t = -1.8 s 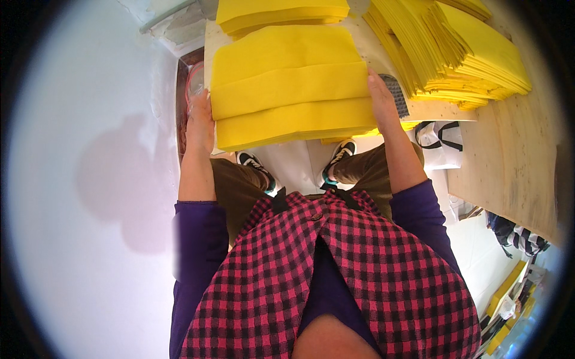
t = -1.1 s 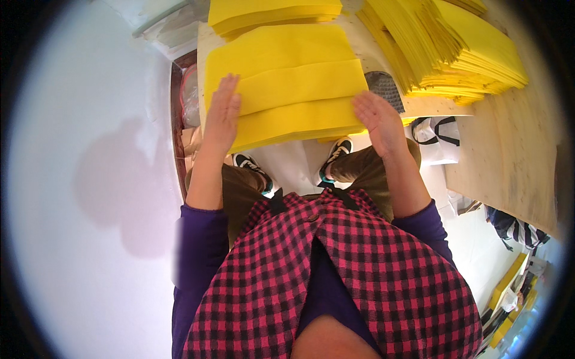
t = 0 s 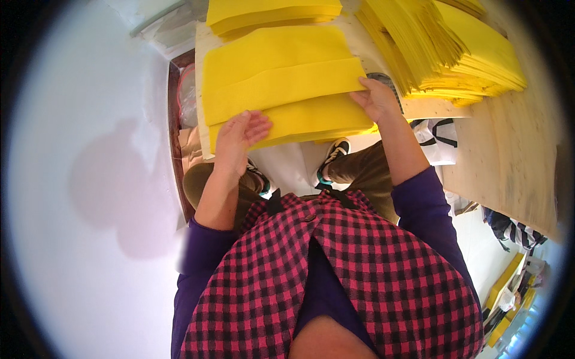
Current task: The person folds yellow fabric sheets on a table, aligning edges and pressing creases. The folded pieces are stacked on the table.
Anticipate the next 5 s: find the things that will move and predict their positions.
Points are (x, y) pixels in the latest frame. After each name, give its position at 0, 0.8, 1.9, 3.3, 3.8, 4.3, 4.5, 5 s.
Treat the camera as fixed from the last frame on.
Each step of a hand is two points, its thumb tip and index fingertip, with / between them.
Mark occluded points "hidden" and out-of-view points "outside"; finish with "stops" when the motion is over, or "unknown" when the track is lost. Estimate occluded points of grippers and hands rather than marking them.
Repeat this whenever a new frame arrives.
left hand: (243, 112)/(256, 112) (199, 102)/(204, 99) (210, 93)/(206, 82) (204, 86)/(208, 84) (205, 85)/(209, 84) (205, 84)/(209, 84) (205, 80)/(209, 83) (213, 62)/(214, 62)
right hand: (361, 76)/(357, 77) (366, 79)/(360, 82) (350, 66)/(357, 71) (354, 64)/(357, 70) (352, 63)/(358, 72) (354, 61)/(356, 69) (353, 58)/(356, 68) (345, 42)/(347, 48)

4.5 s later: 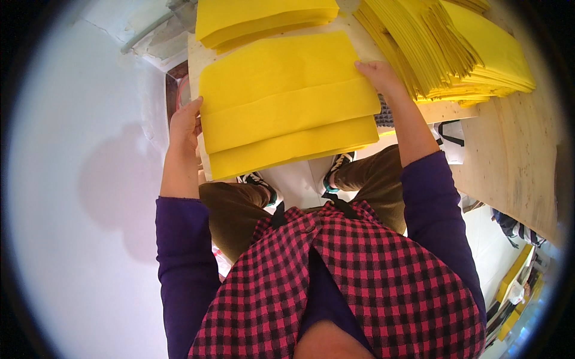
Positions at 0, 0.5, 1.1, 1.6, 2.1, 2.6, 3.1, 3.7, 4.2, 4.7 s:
left hand: (200, 98)/(205, 100) (207, 78)/(209, 77) (205, 83)/(207, 77) (198, 81)/(197, 78) (197, 87)/(195, 84) (197, 87)/(198, 82) (196, 94)/(199, 87) (197, 81)/(198, 81) (197, 89)/(200, 90) (204, 97)/(203, 91)
right hand: (354, 64)/(357, 74) (344, 47)/(347, 53) (346, 46)/(347, 45) (347, 42)/(344, 38) (353, 46)/(351, 45) (354, 46)/(351, 47) (354, 50)/(349, 51) (351, 48)/(348, 44) stops

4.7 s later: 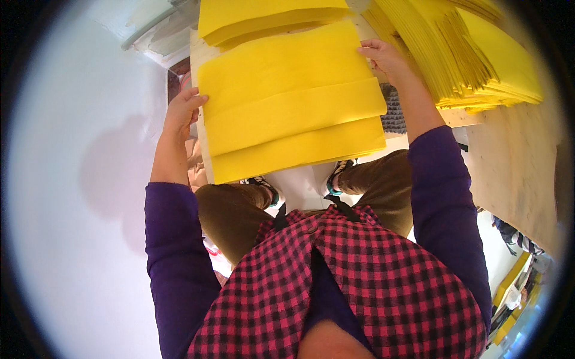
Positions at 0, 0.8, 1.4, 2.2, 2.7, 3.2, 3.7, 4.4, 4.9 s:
right hand: (357, 48)/(358, 45) (354, 54)/(354, 51) (354, 52)/(356, 49) (350, 50)/(350, 47) (356, 49)/(357, 45) (358, 50)/(353, 43) (360, 56)/(357, 56) stops

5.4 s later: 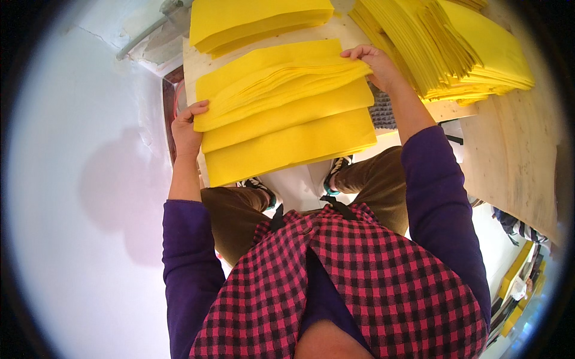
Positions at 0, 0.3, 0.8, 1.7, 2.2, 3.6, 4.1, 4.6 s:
left hand: (207, 112)/(206, 107) (206, 112)/(206, 107) (205, 110)/(206, 106) (201, 111)/(200, 107) (171, 98)/(177, 86) (195, 94)/(201, 93) (191, 96)/(194, 93) (250, 88)/(238, 70)
right hand: (355, 59)/(352, 58) (360, 53)/(353, 53) (320, 45)/(320, 40) (298, 85)/(300, 68) stops

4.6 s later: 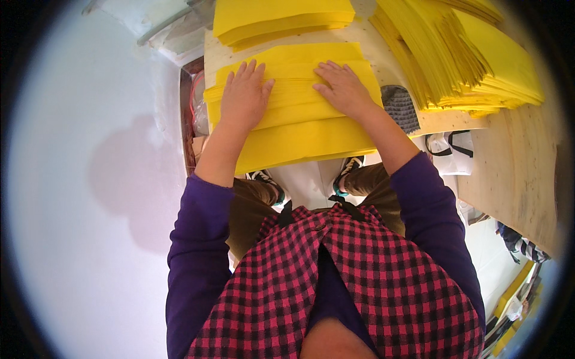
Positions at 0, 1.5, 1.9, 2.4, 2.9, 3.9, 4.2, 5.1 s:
left hand: (269, 82)/(259, 64) (214, 94)/(213, 81) (206, 107)/(211, 85) (218, 99)/(215, 82) (219, 94)/(221, 83) (219, 94)/(220, 81) (224, 94)/(224, 79) (207, 97)/(214, 92)

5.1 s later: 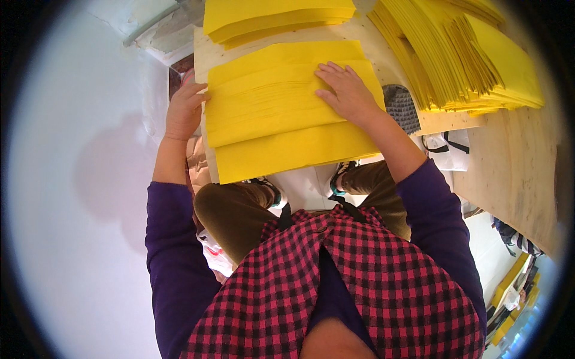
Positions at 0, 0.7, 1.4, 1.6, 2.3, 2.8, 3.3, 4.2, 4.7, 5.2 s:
left hand: (199, 100)/(206, 94) (276, 96)/(258, 75) (271, 100)/(249, 80) (270, 101)/(248, 81) (262, 94)/(244, 78) (279, 86)/(260, 67) unknown
right hand: (318, 92)/(319, 72) (318, 90)/(318, 71) (289, 86)/(294, 64) (267, 91)/(280, 63) unknown

